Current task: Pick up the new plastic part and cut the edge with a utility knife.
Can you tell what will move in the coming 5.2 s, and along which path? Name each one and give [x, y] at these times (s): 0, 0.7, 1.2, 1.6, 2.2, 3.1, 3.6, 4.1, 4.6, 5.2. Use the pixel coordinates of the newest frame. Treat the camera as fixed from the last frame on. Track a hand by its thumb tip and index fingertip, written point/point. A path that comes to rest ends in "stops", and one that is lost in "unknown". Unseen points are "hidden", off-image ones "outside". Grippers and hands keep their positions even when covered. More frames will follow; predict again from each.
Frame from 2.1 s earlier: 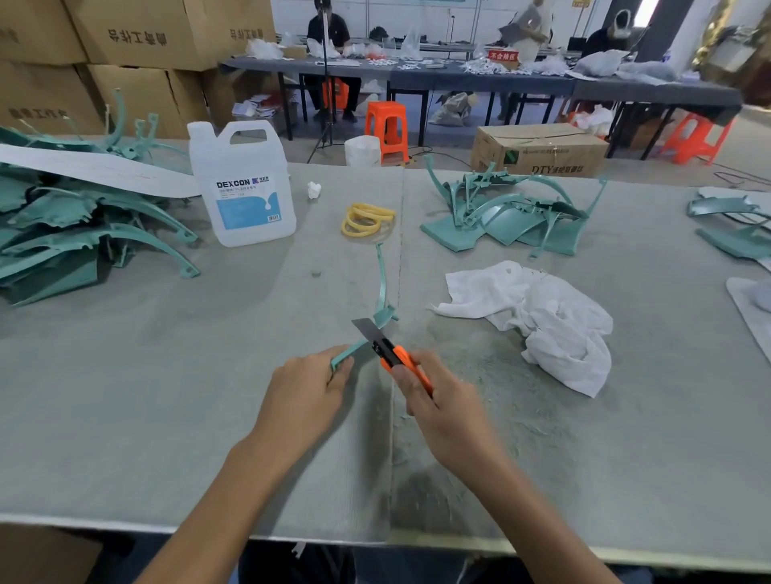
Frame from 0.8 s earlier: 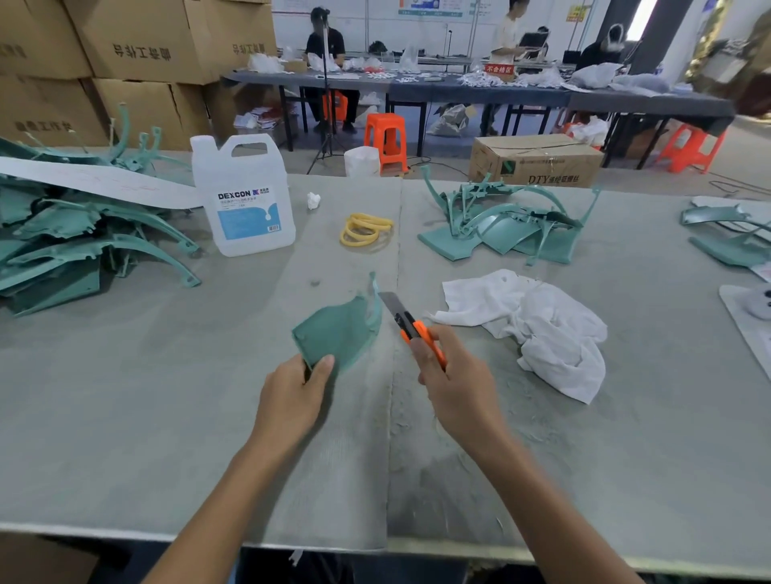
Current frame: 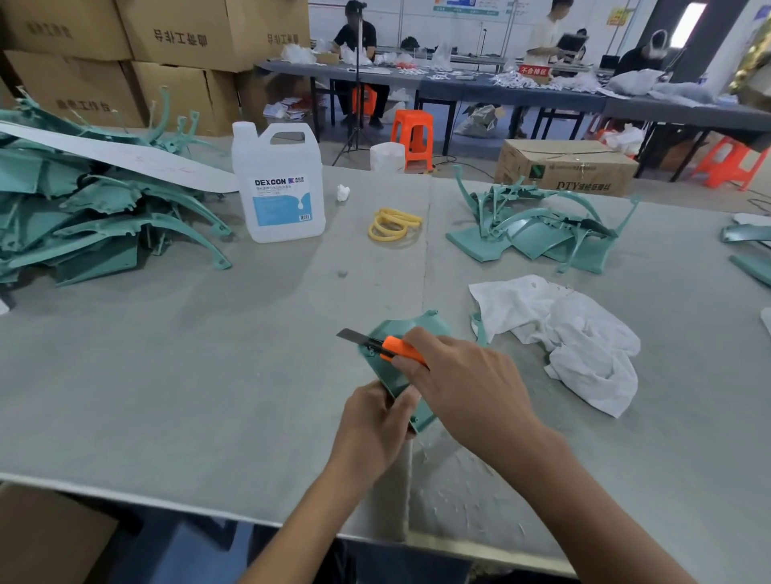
teal plastic part with curved arm: [398, 367] [416, 358] [394, 358] [428, 382] [440, 381] [445, 389] [444, 369] [446, 372] stops
orange utility knife: [398, 349] [486, 303] [477, 374] [497, 426] [437, 353] [418, 360] [465, 324] [440, 338] [425, 353] [437, 349]
left hand: [410, 386]/[415, 407] [400, 387]/[408, 400] [355, 351]/[343, 343] [374, 352]/[378, 345] [432, 413]/[448, 379] [436, 415]/[452, 379] [433, 419]/[450, 384] stops
right hand: [393, 353]/[413, 351] [487, 307]/[494, 323] [468, 401]/[493, 382] [466, 444]/[482, 443] [444, 348]/[451, 351] [426, 352]/[433, 356] [486, 318]/[492, 328] [450, 333]/[459, 338] [429, 354]/[429, 351] [443, 350]/[443, 353]

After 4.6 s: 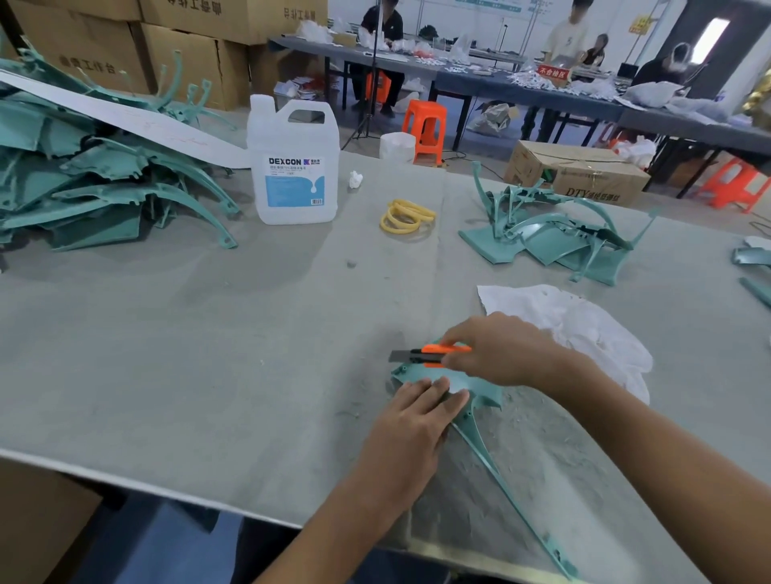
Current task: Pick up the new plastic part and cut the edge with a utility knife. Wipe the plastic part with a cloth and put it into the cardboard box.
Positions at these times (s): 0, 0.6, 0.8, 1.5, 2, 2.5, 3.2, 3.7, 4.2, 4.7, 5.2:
teal plastic part with curved arm: [458, 382] [456, 380] [452, 374] [458, 370] [402, 332] [374, 385] [384, 342] [425, 406] [425, 420] [390, 334] [449, 443]
orange utility knife: [440, 354] [449, 351] [476, 337] [510, 350] [615, 437] stops
white cloth: [578, 328] [578, 328] [578, 328] [578, 328] [580, 322] [565, 327] [452, 378] [463, 333] [485, 354] [513, 372] [566, 355]
left hand: [443, 426]/[463, 389] [443, 422]/[461, 389] [438, 419]/[460, 384] [437, 423]/[461, 388] [366, 325]/[375, 337] [324, 384]/[338, 376] [397, 342]/[441, 357] [397, 353]/[431, 330] [390, 362]/[432, 340] [375, 356]/[438, 350] [462, 395]/[431, 335]
right hand: [441, 355]/[439, 351] [454, 352]/[454, 354] [482, 336]/[485, 343] [504, 355]/[500, 354] [563, 369]/[568, 354] [570, 334]/[581, 348] [413, 367]/[415, 330] [442, 333]/[434, 319] [444, 364]/[447, 334] [400, 405]/[404, 361] [454, 348]/[479, 324]

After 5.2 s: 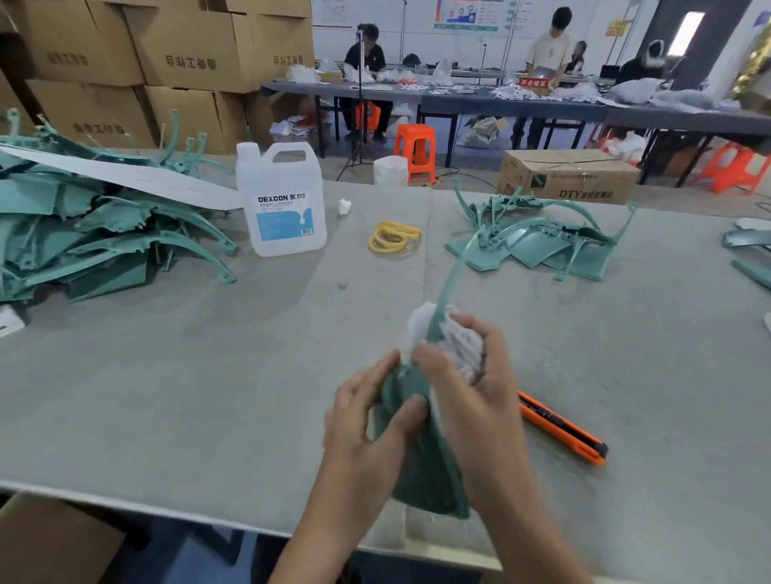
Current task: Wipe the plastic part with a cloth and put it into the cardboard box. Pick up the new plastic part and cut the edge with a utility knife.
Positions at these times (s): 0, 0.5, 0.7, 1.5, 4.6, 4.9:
teal plastic part with curved arm: [422, 440] [407, 402] [386, 337] [365, 364] hidden hidden
white cloth: [448, 340] [520, 348] [427, 371] [399, 358] [583, 345] [583, 345]
left hand: [427, 394]/[401, 343] [401, 418]/[411, 395] [384, 356]/[433, 368] [382, 378]/[411, 365] unknown
right hand: [415, 351]/[437, 328] [569, 315]/[547, 324] [407, 415]/[383, 425] [415, 381]/[402, 350] unknown

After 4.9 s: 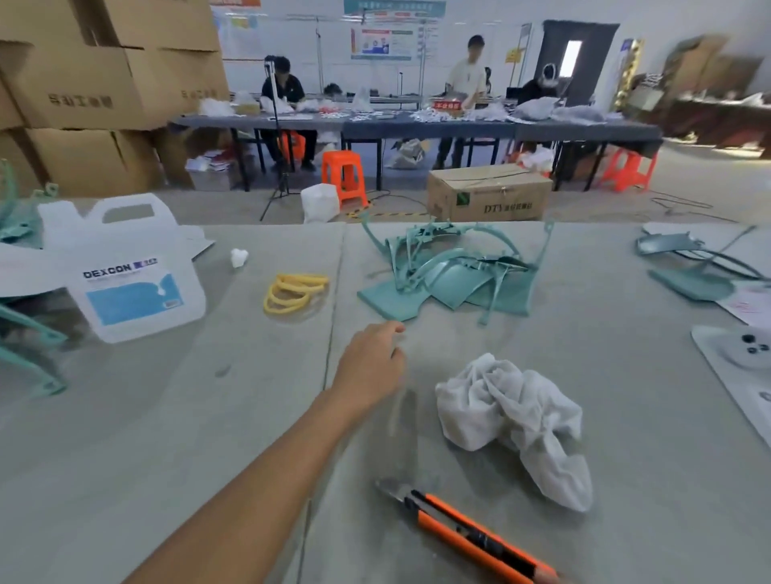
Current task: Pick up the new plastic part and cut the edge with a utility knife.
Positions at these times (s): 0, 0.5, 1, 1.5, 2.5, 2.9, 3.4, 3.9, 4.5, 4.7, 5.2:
orange utility knife: [476, 538] [476, 538] [476, 538] [472, 499] [318, 540] [332, 553] [354, 475] [423, 388] [344, 493] [389, 405] [379, 430]
teal plastic part with curved arm: [394, 299] [373, 338] [344, 394] [298, 481] [270, 492] [271, 492] [283, 489] [272, 489] [279, 476] stops

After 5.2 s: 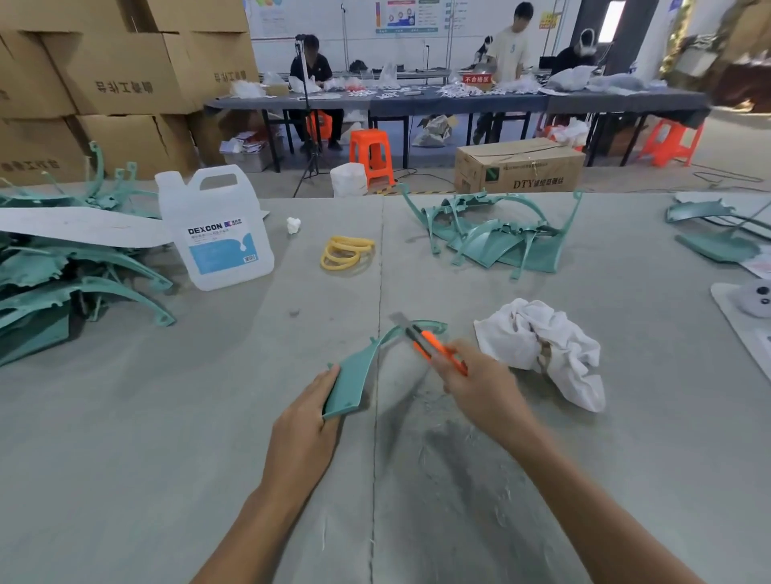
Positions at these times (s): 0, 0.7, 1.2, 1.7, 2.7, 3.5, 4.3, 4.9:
orange utility knife: [431, 346] [468, 335] [486, 337] [405, 386] [402, 360] [402, 331] [481, 366] [425, 345]
teal plastic part with curved arm: [353, 379] [348, 380] [320, 427] [338, 430] [351, 439] [352, 439] [344, 494] [330, 466]
left hand: [335, 406]/[334, 364] [334, 398]/[330, 364] [303, 422]/[261, 383] [382, 444]/[336, 405] [395, 462]/[350, 417] [395, 456]/[347, 419] [393, 350]/[400, 338] [371, 345]/[388, 347]
right hand: [433, 355]/[436, 362] [470, 335]/[480, 349] [489, 343]/[491, 360] [409, 397]/[413, 383] [404, 369]/[414, 360] [403, 337]/[413, 322] [484, 381]/[482, 358] [425, 352]/[445, 367]

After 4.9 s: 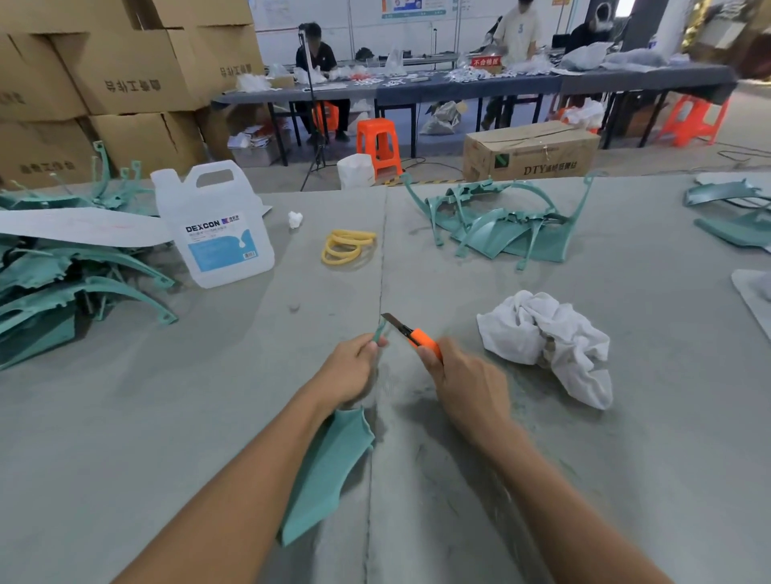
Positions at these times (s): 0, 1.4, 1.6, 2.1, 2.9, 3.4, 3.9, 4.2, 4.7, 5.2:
orange utility knife: [423, 341] [428, 335] [419, 346] [443, 325] [412, 357] [439, 332] [413, 394] [399, 423] [400, 413] [414, 409]
teal plastic part with curved arm: [329, 464] [341, 471] [345, 473] [344, 473] [341, 475] [341, 493] [342, 451] [343, 447] [342, 449] [348, 435]
left hand: [370, 341]/[387, 343] [371, 342]/[385, 344] [374, 346]/[386, 365] [374, 347]/[388, 365] [375, 344]/[387, 361] [389, 344]/[391, 348] [375, 480]/[318, 411] [370, 472]/[322, 426] [368, 476]/[327, 441] [362, 466]/[342, 417]
right hand: [423, 348]/[445, 363] [426, 341]/[449, 362] [416, 354]/[442, 366] [441, 337]/[453, 354] [413, 366]/[433, 365] [438, 341]/[448, 361] [415, 410]/[424, 397] [399, 433]/[412, 422] [396, 424]/[409, 409] [413, 417]/[433, 410]

